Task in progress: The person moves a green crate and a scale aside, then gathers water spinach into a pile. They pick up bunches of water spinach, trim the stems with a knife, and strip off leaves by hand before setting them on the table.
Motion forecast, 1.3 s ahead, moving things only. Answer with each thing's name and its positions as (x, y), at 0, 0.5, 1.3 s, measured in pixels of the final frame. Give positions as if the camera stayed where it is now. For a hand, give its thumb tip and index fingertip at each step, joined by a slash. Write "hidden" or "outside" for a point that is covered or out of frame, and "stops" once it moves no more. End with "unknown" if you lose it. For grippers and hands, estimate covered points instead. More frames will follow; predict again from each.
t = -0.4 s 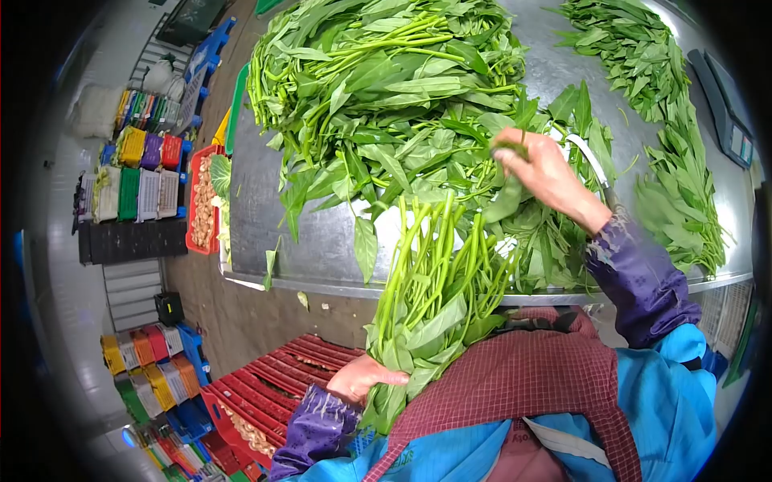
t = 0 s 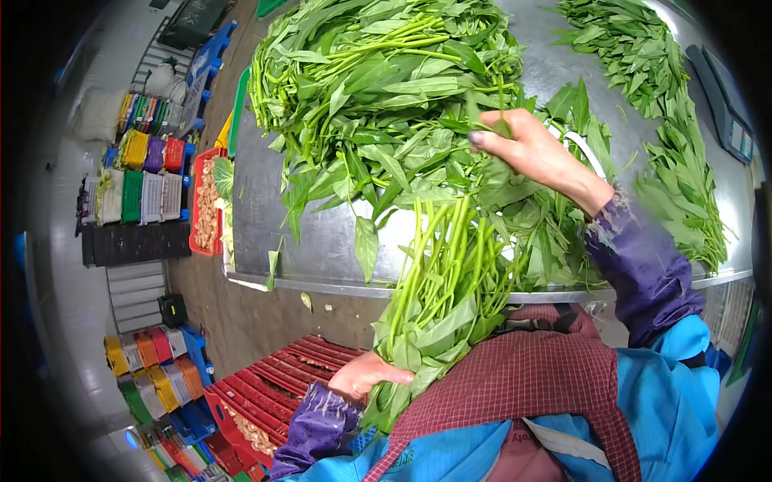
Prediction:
bunch of water spinach: (434, 307) (424, 311) (411, 310)
leafy water spinach sprig: (498, 163) (509, 154) (486, 284)
right hand: (467, 141)/(473, 139) (499, 149)/(494, 123) (484, 254)/(494, 241)

